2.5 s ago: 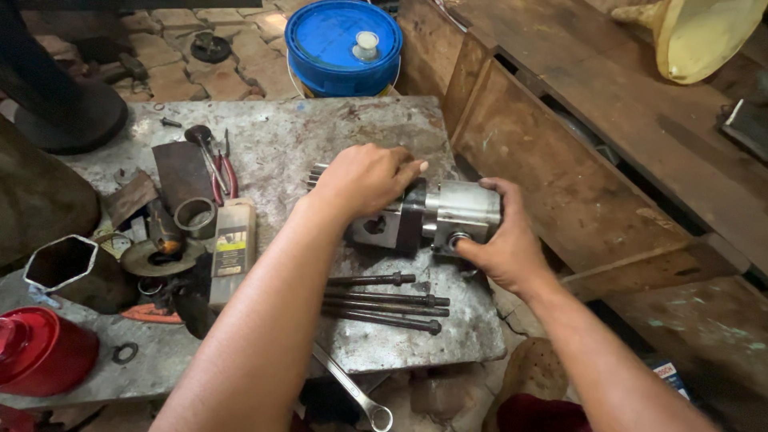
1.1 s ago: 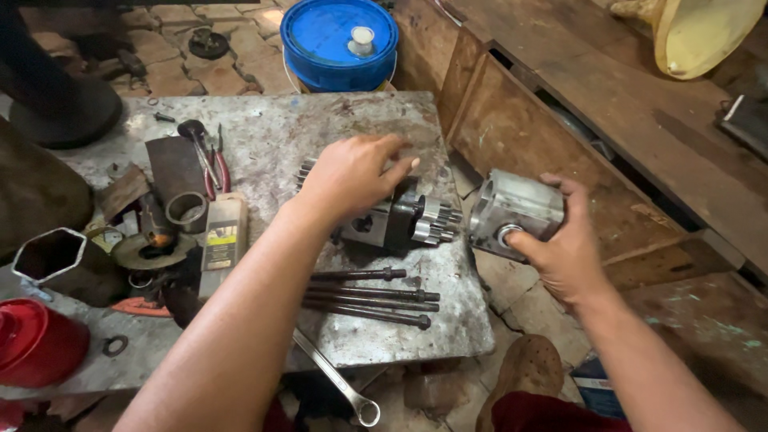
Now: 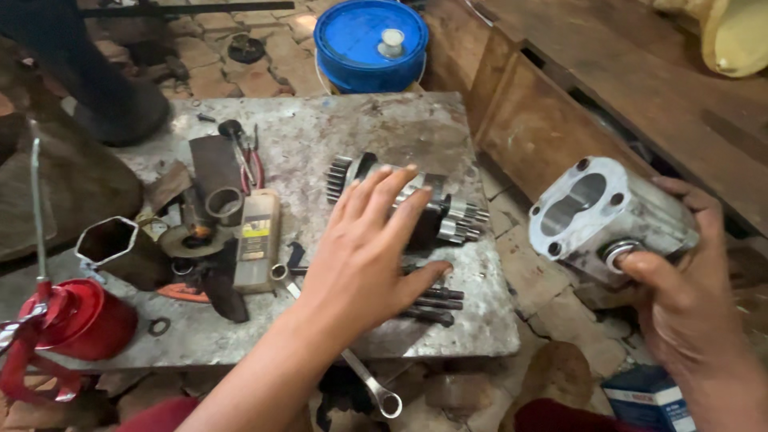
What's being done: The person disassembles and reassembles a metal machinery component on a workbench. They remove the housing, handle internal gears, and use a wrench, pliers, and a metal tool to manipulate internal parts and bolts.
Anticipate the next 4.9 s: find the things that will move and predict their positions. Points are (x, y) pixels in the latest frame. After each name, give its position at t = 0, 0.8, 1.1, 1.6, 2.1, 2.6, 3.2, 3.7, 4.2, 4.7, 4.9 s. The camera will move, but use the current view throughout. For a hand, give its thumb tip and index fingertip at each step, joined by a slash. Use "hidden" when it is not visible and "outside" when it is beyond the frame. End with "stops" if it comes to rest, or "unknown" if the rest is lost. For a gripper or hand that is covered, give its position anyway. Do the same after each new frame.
silver aluminium pump housing: (612, 223) (654, 234) (652, 233) (632, 242) (566, 272) (530, 286) (519, 294) (519, 327) (541, 360) (550, 371) (544, 369)
twin gear set with bushing block: (462, 221) (455, 225) (455, 225) (498, 223) (502, 262) (481, 299) (456, 282) (441, 275) (494, 286) (508, 296) (505, 293)
left hand: (441, 267)/(422, 192) (431, 222)/(451, 187) (435, 225)/(458, 193) (466, 244)/(492, 203) (461, 287)/(516, 204) (430, 314)/(539, 184) (432, 339)/(461, 184) (436, 308)/(419, 176) (475, 297)/(506, 241) (502, 313)/(504, 251) (502, 307)/(506, 247)
right hand: (624, 256)/(660, 189) (658, 261)/(693, 197) (653, 261)/(691, 195) (635, 271)/(662, 201) (567, 306)/(575, 218) (536, 318)/(543, 231) (559, 304)/(520, 229) (534, 314)/(507, 278) (549, 327)/(526, 307) (554, 326)/(540, 307) (552, 328)/(537, 310)

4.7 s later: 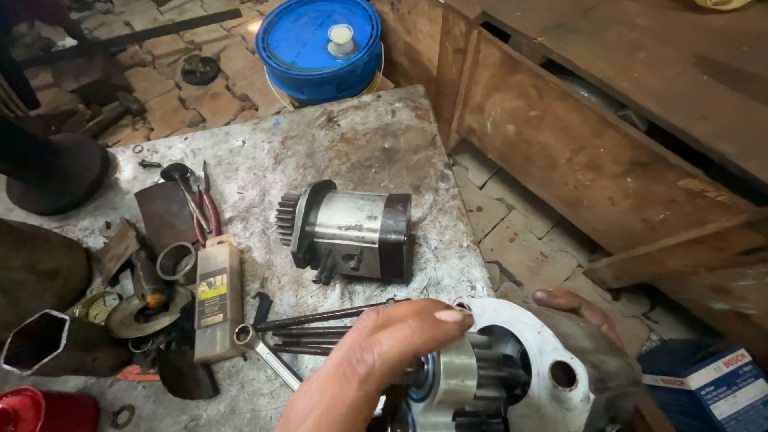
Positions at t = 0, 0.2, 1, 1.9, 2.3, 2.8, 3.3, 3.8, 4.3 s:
silver aluminium pump housing: (558, 372) (551, 371) (545, 370) (528, 362) (535, 360) (536, 355) (545, 359) (551, 363) (560, 366)
twin gear set with bushing block: (468, 384) (463, 383) (452, 385) (441, 380) (443, 384) (410, 378) (434, 400) (472, 413) (477, 422)
left hand: (461, 413)/(454, 323) (460, 405)/(455, 320) (451, 382)/(454, 321) (429, 368)/(425, 340) (430, 375)/(418, 347) (435, 394)/(413, 317) outside/(451, 276) outside/(496, 311) outside/(490, 302)
right hand: (556, 322)/(539, 300) (554, 324)/(536, 303) (543, 324)/(524, 305) (531, 311)/(507, 310) (531, 307)/(507, 310) (514, 314)/(488, 322) (536, 333)/(511, 338) (556, 339)/(529, 337) (554, 344)/(528, 338)

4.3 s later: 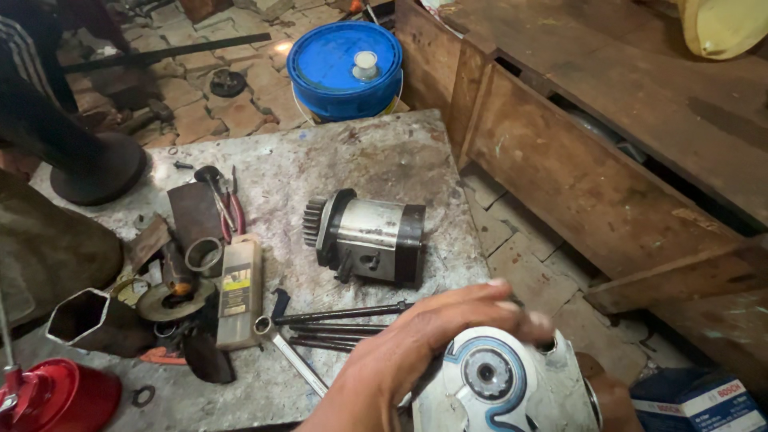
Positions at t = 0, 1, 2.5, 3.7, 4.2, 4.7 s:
silver aluminium pump housing: (554, 386) (555, 350) (534, 353) (523, 358) (526, 359) (517, 354)
twin gear set with bushing block: (482, 390) (430, 344) (429, 350) (428, 340) stops
left hand: (494, 431)/(497, 293) (451, 350)/(416, 308) (455, 349)/(418, 322) (448, 331)/(421, 316) (456, 326)/(424, 300) (447, 326)/(417, 305)
right hand: (550, 364)/(525, 359) (576, 307)/(558, 290) (550, 327)/(537, 296) (541, 360)/(534, 301) (532, 375)/(535, 299) (521, 381)/(538, 294)

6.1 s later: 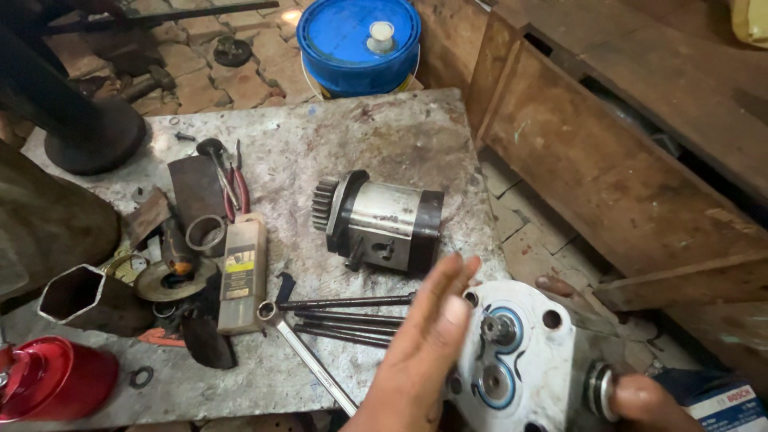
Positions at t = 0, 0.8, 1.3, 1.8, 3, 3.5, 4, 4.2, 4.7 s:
silver aluminium pump housing: (538, 360) (546, 359) (545, 354) (550, 236) (427, 162) (419, 156) stops
twin gear set with bushing block: (498, 355) (491, 363) (487, 357) (506, 233) (405, 178) (394, 171) stops
left hand: (454, 310)/(450, 269) (473, 320)/(479, 289) (490, 342)/(470, 332) (468, 311)/(443, 277) (436, 301)/(411, 275) (368, 184)/(328, 151) (364, 188)/(345, 173) (361, 190)/(343, 172) (362, 193)/(345, 179)
right hand: (597, 359)/(588, 289) (596, 344)/(569, 295) (587, 343)/(558, 303) (569, 226)/(547, 208) (431, 141)/(432, 120) (418, 283)/(428, 200) (410, 271)/(434, 181) (412, 273)/(434, 187) (414, 278)/(437, 197)

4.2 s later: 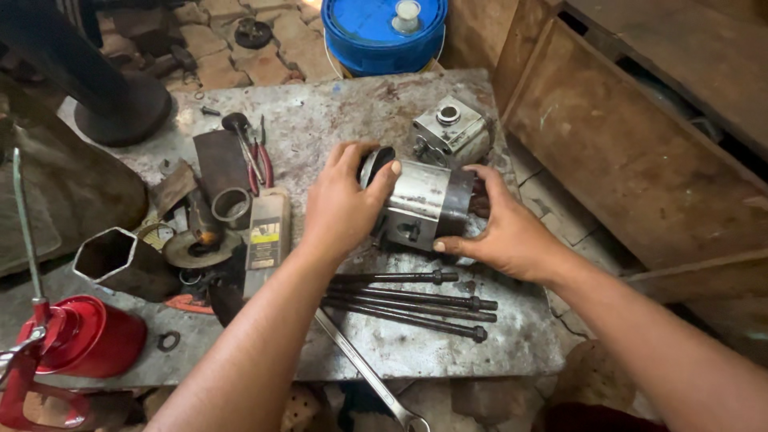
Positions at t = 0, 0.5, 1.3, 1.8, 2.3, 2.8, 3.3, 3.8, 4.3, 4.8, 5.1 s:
pump body with flange and drive gear: (412, 203) (413, 207) (413, 209) (410, 204) (391, 194) (404, 203) (408, 213) (412, 211) stops
dark steel plate with seal ring: (462, 210) (463, 214) (463, 216) (463, 209) (477, 204) (492, 184) (504, 162) (511, 125) (499, 108) (495, 120) (495, 120)
dark steel spacer plate: (449, 209) (450, 213) (450, 215) (447, 209) (433, 202) (442, 216) (444, 228) (447, 228) (448, 223) stops
left hand: (395, 166)/(377, 150) (395, 170)/(377, 157) (394, 165)/(381, 153) (387, 160)/(375, 151) (365, 157)/(363, 149) (380, 163)/(372, 153) (391, 170)/(383, 155) (393, 170)/(384, 155) (396, 169)/(386, 154) (395, 166)/(385, 152) (393, 162)/(383, 152)
right hand: (441, 250)/(463, 168) (442, 255)/(466, 178) (443, 257)/(469, 180) (445, 249)/(474, 172) (451, 244)/(483, 164) (468, 218)/(507, 148) (473, 195)/(522, 123) (496, 117)/(518, 106) (482, 109)/(493, 97) (466, 225)/(487, 166) (434, 251)/(466, 186)

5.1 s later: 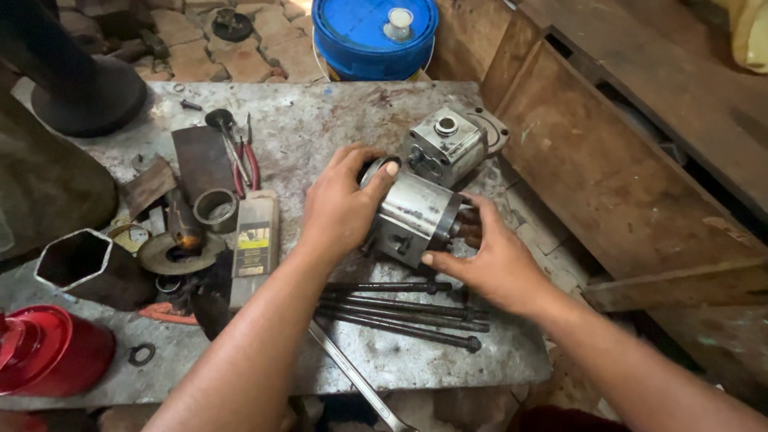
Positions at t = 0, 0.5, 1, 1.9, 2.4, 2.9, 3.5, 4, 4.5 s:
pump body with flange and drive gear: (408, 216) (407, 211) (394, 211) (406, 215) (410, 212) (400, 213) (435, 232) stops
dark steel spacer plate: (444, 230) (442, 226) (436, 223) (441, 229) (447, 226) (440, 228) (481, 237) stops
left hand: (392, 168)/(380, 155) (388, 166)/(377, 154) (369, 168)/(360, 154) (393, 166)/(379, 151) (392, 155)/(377, 155) (362, 154)/(369, 163) (388, 174)/(376, 187) (390, 171)/(375, 179) (388, 174)/(375, 195)
right hand: (428, 259)/(459, 195) (427, 255)/(456, 189) (422, 258)/(450, 183) (434, 261)/(457, 187) (436, 248)/(456, 182) (421, 258)/(448, 185) (467, 275)/(474, 192) (466, 278)/(477, 195) (464, 281)/(475, 198)

